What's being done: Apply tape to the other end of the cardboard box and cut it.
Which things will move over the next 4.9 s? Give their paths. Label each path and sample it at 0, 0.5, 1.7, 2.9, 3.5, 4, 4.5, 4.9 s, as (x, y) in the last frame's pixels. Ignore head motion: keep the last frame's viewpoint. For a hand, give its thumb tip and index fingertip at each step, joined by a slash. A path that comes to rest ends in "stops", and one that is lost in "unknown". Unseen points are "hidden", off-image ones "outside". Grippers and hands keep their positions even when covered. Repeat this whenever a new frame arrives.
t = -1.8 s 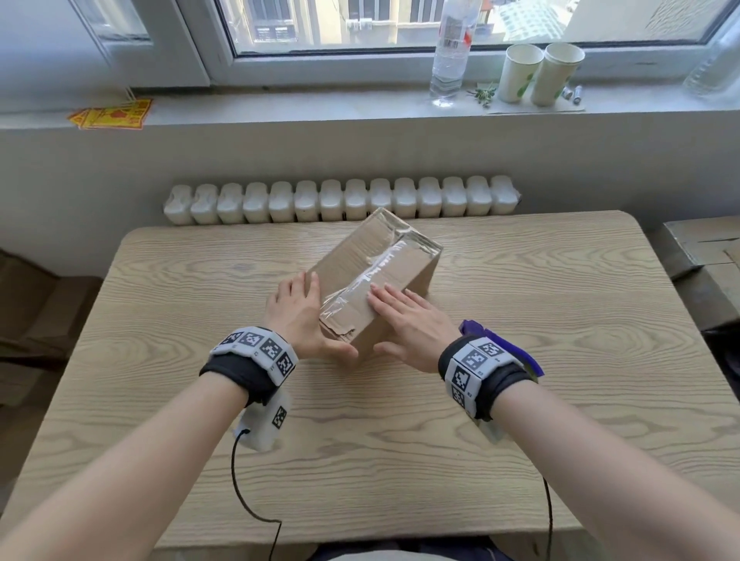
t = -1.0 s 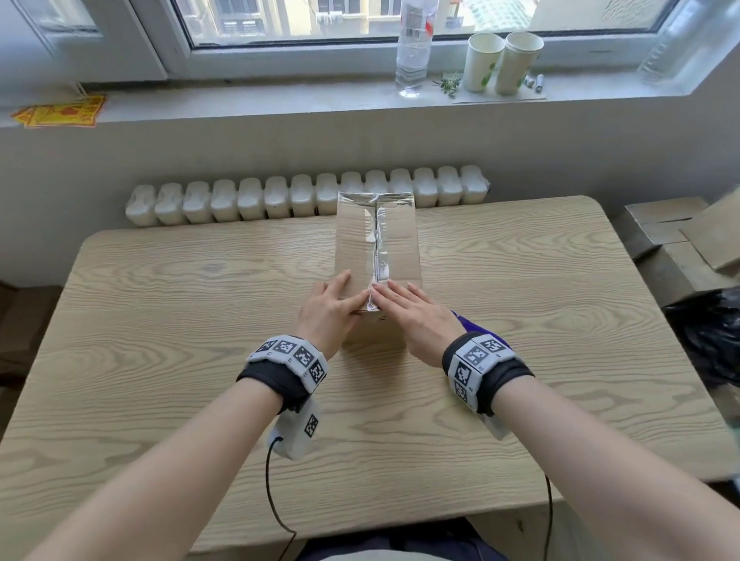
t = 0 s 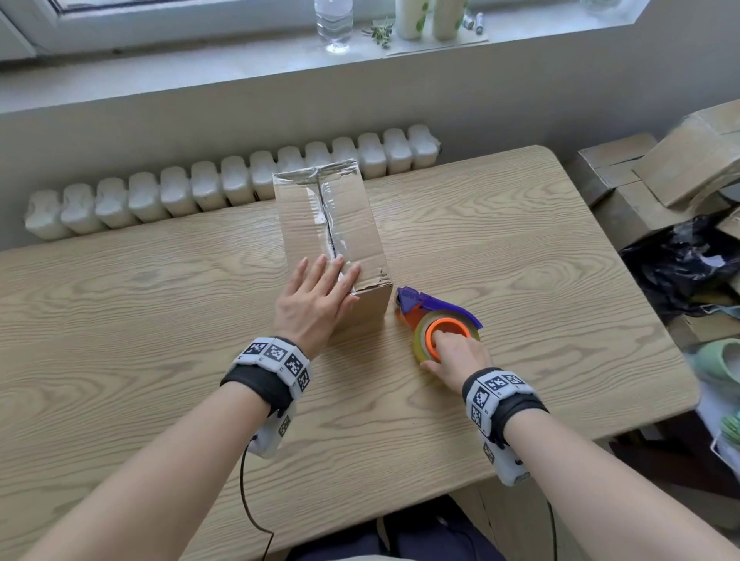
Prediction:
taped cardboard box: (332, 241) (334, 242) (330, 264) stops
orange and blue tape dispenser: (437, 326) (441, 315) (409, 225) (416, 217) (486, 277) (448, 293) (443, 288) (432, 291)
left hand: (351, 291)/(351, 270) (342, 299)/(342, 290) (348, 216)/(369, 183) (306, 199)/(303, 196) (302, 275)/(300, 273) (293, 300)/(280, 304) (304, 290)/(289, 306) (300, 278)/(279, 292)
right hand: (422, 357)/(438, 341) (428, 345)/(443, 341) (421, 209)/(431, 223) (402, 182)/(431, 204) (447, 238)/(501, 245) (406, 271)/(458, 260) (403, 270)/(453, 257) (394, 266)/(445, 262)

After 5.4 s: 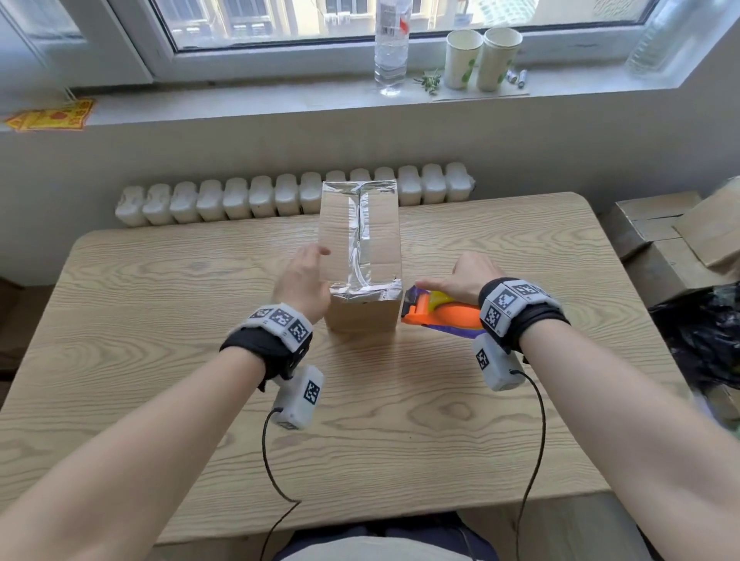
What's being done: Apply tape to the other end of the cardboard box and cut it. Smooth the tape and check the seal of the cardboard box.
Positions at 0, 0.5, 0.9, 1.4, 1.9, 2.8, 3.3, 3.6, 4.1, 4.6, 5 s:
taped cardboard box: (361, 252) (377, 244) (379, 237) (379, 239) (375, 240) (377, 241) (364, 239) (360, 238) stops
orange and blue tape dispenser: (443, 311) (464, 305) (500, 311) (511, 315) (493, 304) (489, 257) (438, 314) (433, 320) (428, 340) (406, 340) (406, 340)
left hand: (327, 282)/(326, 250) (397, 312)/(408, 279) (383, 314)/(403, 284) (391, 314)/(406, 288) (399, 314)/(418, 276) (402, 321)/(422, 271) (350, 305)/(332, 264) (349, 307)/(332, 267) (341, 293)/(322, 263) (343, 281)/(343, 265) (344, 281)/(344, 268)
right hand: (413, 282)/(458, 288) (448, 276)/(472, 285) (473, 289)/(512, 309) (489, 289)/(532, 306) (489, 278)/(517, 300) (488, 236)/(520, 266) (436, 315)/(465, 333) (423, 332)/(452, 344) (419, 340)/(442, 341) (392, 285)/(394, 272) (387, 291)/(396, 280)

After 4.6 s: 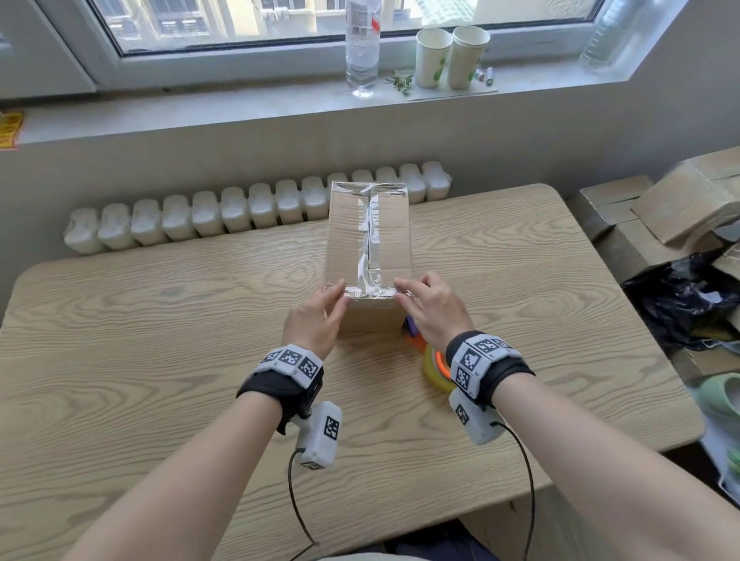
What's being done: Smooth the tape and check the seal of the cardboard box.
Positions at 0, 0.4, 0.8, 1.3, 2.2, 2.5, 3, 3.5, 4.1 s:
taped cardboard box: (369, 253) (370, 252) (369, 253) (369, 253) (368, 249) (369, 249) (359, 257) (368, 269) (362, 278)
left hand: (346, 296)/(342, 278) (346, 295)/(343, 281) (324, 303)/(343, 283) (334, 303)/(342, 285) (339, 301)/(342, 285) (332, 299)/(344, 286) (307, 296)/(310, 266) (360, 325)/(324, 272) (327, 323)/(316, 268)
right hand: (397, 294)/(396, 281) (391, 300)/(397, 288) (412, 298)/(402, 288) (406, 296)/(401, 287) (369, 302)/(362, 282) (387, 298)/(376, 290) (376, 322)/(358, 312) (343, 312)/(332, 279) (375, 280)/(368, 255)

